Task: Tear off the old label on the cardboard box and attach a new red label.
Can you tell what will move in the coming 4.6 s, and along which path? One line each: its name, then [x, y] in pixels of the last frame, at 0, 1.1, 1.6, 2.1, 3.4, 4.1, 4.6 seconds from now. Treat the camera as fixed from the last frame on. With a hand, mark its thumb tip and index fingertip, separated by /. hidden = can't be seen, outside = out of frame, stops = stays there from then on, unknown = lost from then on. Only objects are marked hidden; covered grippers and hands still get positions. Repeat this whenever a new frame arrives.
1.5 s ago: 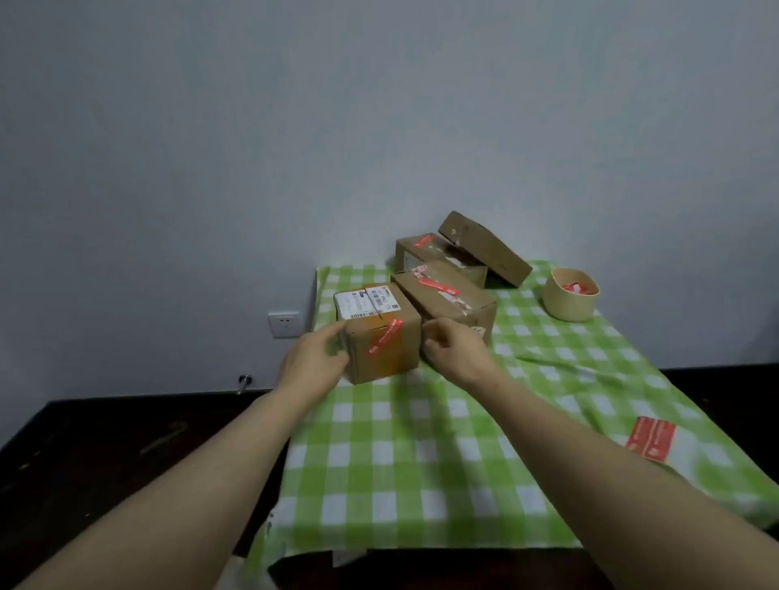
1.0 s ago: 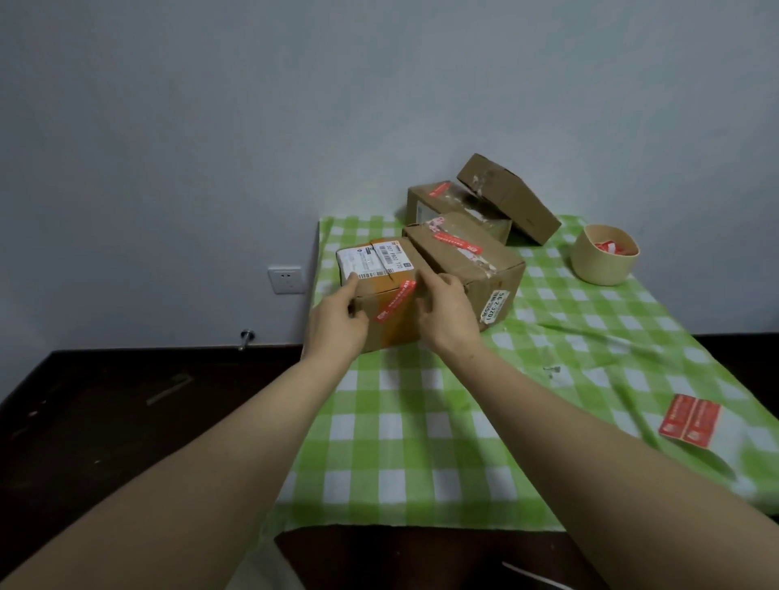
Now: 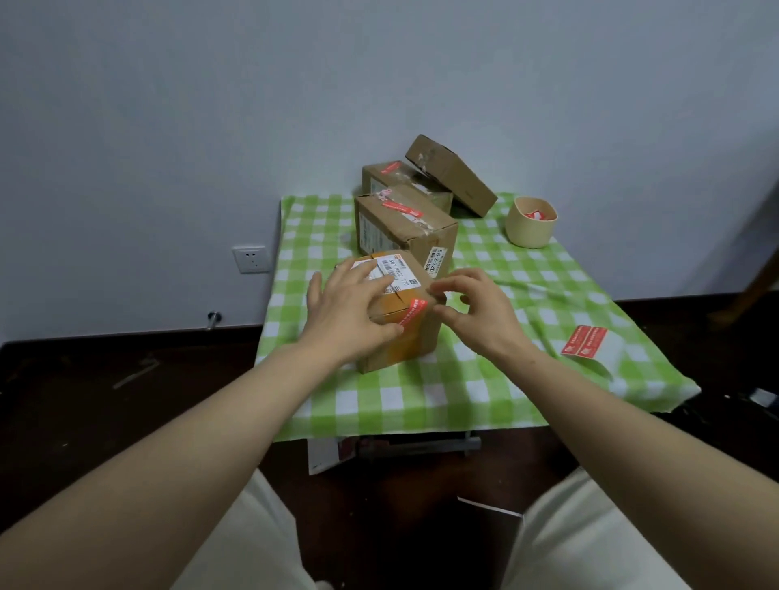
left hand: [405, 323]/[393, 267] [397, 304]/[400, 278] stops
right hand: [432, 306]/[427, 288] [412, 305]/[404, 295] [413, 293]/[407, 297] [412, 289]/[406, 292] [409, 298]/[402, 293] [426, 316]/[417, 295] [420, 306]/[417, 297]

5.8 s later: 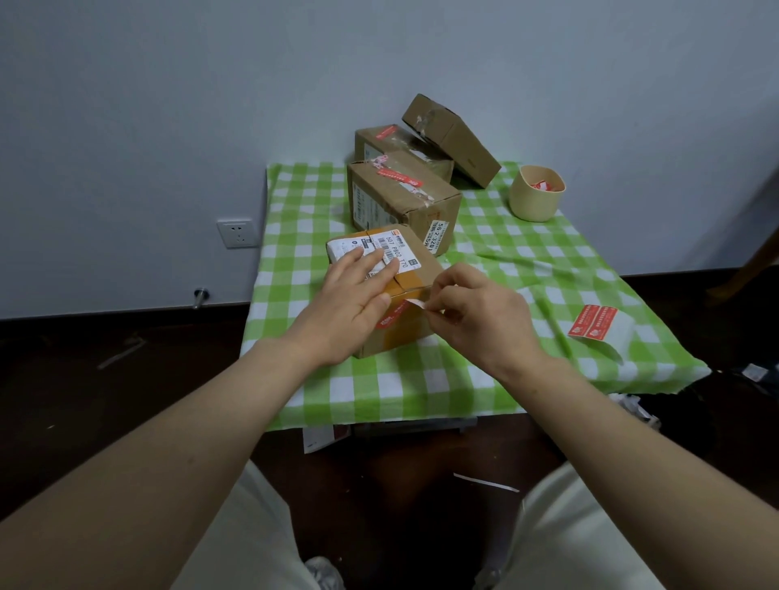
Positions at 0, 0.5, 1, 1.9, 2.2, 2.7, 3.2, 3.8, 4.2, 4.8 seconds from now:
small cardboard box with orange tape: [387, 288] [390, 290] [390, 290] [390, 291] [390, 291] [400, 289] [400, 289] [387, 266] [404, 266] [406, 272]
red label strip: [403, 304] [403, 312] [403, 325] [402, 334] [398, 345] [500, 192] [518, 193] [503, 180] [506, 223] [508, 220]
left hand: [387, 292]/[395, 255] [386, 292]/[396, 257] [386, 294]/[396, 258] [386, 294]/[396, 257] [388, 294]/[396, 256] [396, 319]/[357, 221] [383, 311]/[330, 248] [349, 249]/[321, 236] [368, 295]/[348, 257] [419, 325]/[338, 234]
right hand: [426, 312]/[427, 310] [428, 324]/[429, 321] [431, 332]/[435, 335] [425, 344]/[429, 348] [422, 345]/[432, 347] [444, 315]/[498, 222] [450, 267]/[513, 217] [428, 296]/[497, 218] [465, 268]/[500, 242] [455, 312]/[504, 251]

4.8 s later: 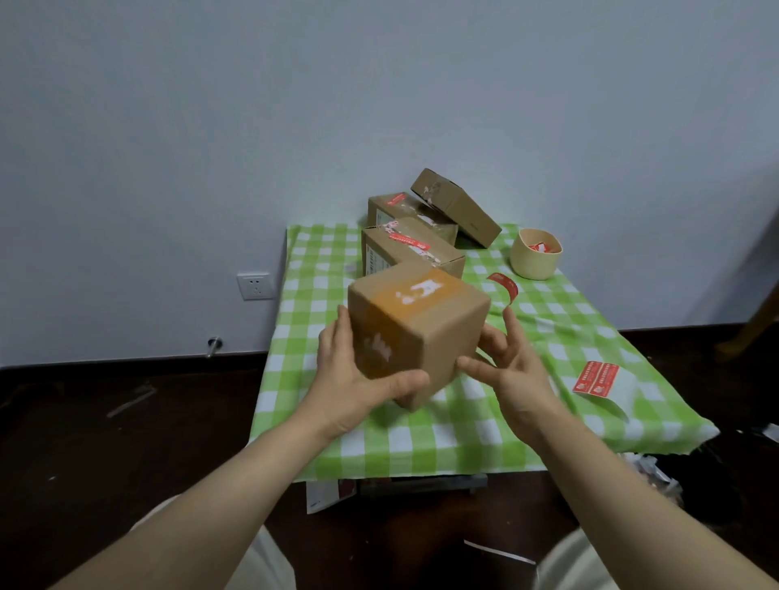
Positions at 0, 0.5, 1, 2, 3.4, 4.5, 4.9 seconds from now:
small cardboard box with orange tape: [416, 331] [402, 346] [416, 359] [421, 371] [432, 381] stops
red label strip: [508, 283] [497, 292] [497, 289] [507, 288] [438, 324] [432, 344] [430, 346]
left hand: [429, 382]/[355, 296] [420, 411]/[325, 296] [436, 375]/[348, 299] [464, 353]/[385, 304] [420, 322]/[415, 316] [422, 343]/[404, 337] [419, 349]/[399, 340]
right hand: [462, 368]/[506, 311] [457, 388]/[501, 317] [459, 343]/[498, 306] [491, 349]/[515, 301] [463, 318]/[465, 314] [456, 336]/[458, 329] [455, 337]/[456, 333]

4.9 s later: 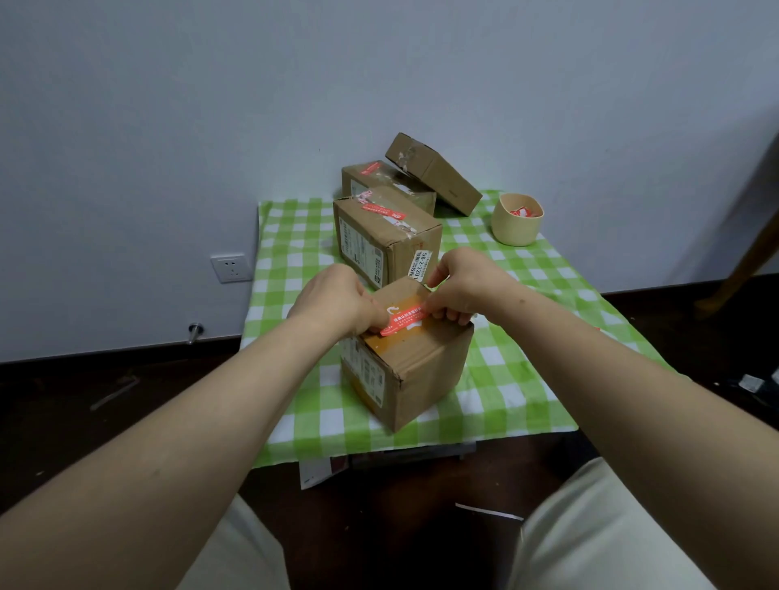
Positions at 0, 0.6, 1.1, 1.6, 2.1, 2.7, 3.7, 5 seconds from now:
left hand: [392, 322]/[372, 314] [390, 315]/[372, 316] [386, 318]/[368, 318] [393, 323]/[372, 319] [403, 352]/[426, 311] [367, 369]/[398, 324] [439, 398]/[395, 287] [428, 391]/[385, 288]
right hand: [430, 308]/[430, 304] [415, 339]/[394, 312] [422, 319]/[410, 292] [417, 325]/[408, 296] [424, 330]/[409, 300] [425, 332]/[408, 301] [456, 375]/[412, 287] [454, 368]/[421, 284]

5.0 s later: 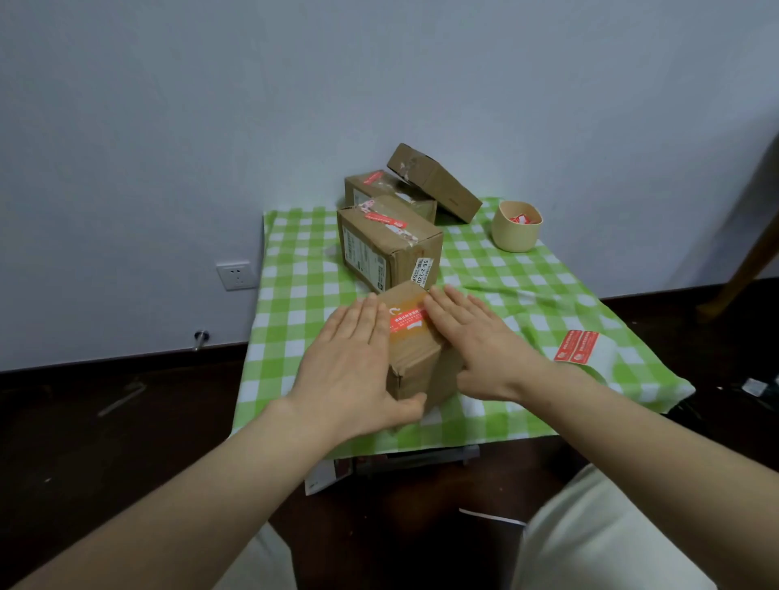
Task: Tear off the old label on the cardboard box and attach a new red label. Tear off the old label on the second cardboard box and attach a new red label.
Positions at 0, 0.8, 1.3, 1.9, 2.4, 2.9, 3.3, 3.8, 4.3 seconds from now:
small cardboard box with orange tape: [405, 353] [397, 330] [358, 274] [257, 239] [275, 213] [292, 217] stops
long cardboard box with clear tape: [389, 242] [389, 242] [389, 242] [389, 242] [369, 235] [370, 230] [350, 252] [401, 346] [404, 346]
red label strip: [407, 319] [401, 300] hidden hidden hidden hidden hidden hidden hidden
red label strip: [386, 219] [386, 219] [386, 219] [386, 219] [383, 218] [380, 217] [370, 238] [402, 325] [401, 321]
left hand: [431, 394]/[388, 295] [408, 367]/[333, 257] [301, 252]/[314, 261] [235, 221]/[242, 252] [266, 192]/[271, 210] [286, 224]/[287, 243] [301, 236]/[307, 249] [353, 326]/[321, 321] [409, 323]/[391, 278]
right hand: [456, 372]/[422, 291] [408, 294]/[414, 294] [389, 280]/[384, 279] [394, 232]/[393, 217] [351, 189]/[343, 178] [354, 247]/[406, 190] [389, 296]/[396, 195] [461, 382]/[415, 262] [430, 291]/[426, 294]

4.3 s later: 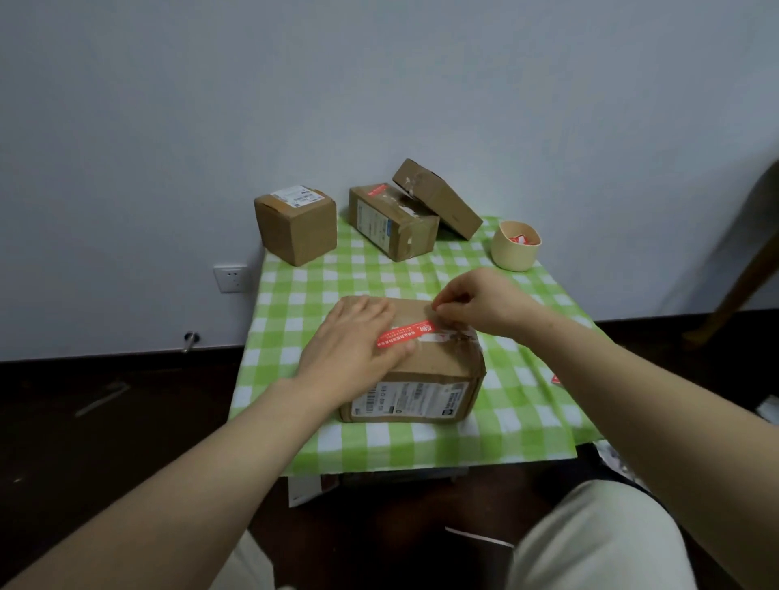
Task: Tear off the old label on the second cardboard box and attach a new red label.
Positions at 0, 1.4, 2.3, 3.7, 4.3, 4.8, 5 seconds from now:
left hand: [413, 336]/[396, 290] [414, 344]/[394, 298] [413, 344]/[395, 298] [418, 348]/[395, 298] [408, 364]/[386, 302] stops
right hand: [435, 305]/[430, 307] [428, 307]/[427, 315] [427, 313]/[424, 315] [420, 328]/[429, 321] [427, 322]/[430, 322] [427, 315]/[432, 312] [427, 314]/[432, 311]

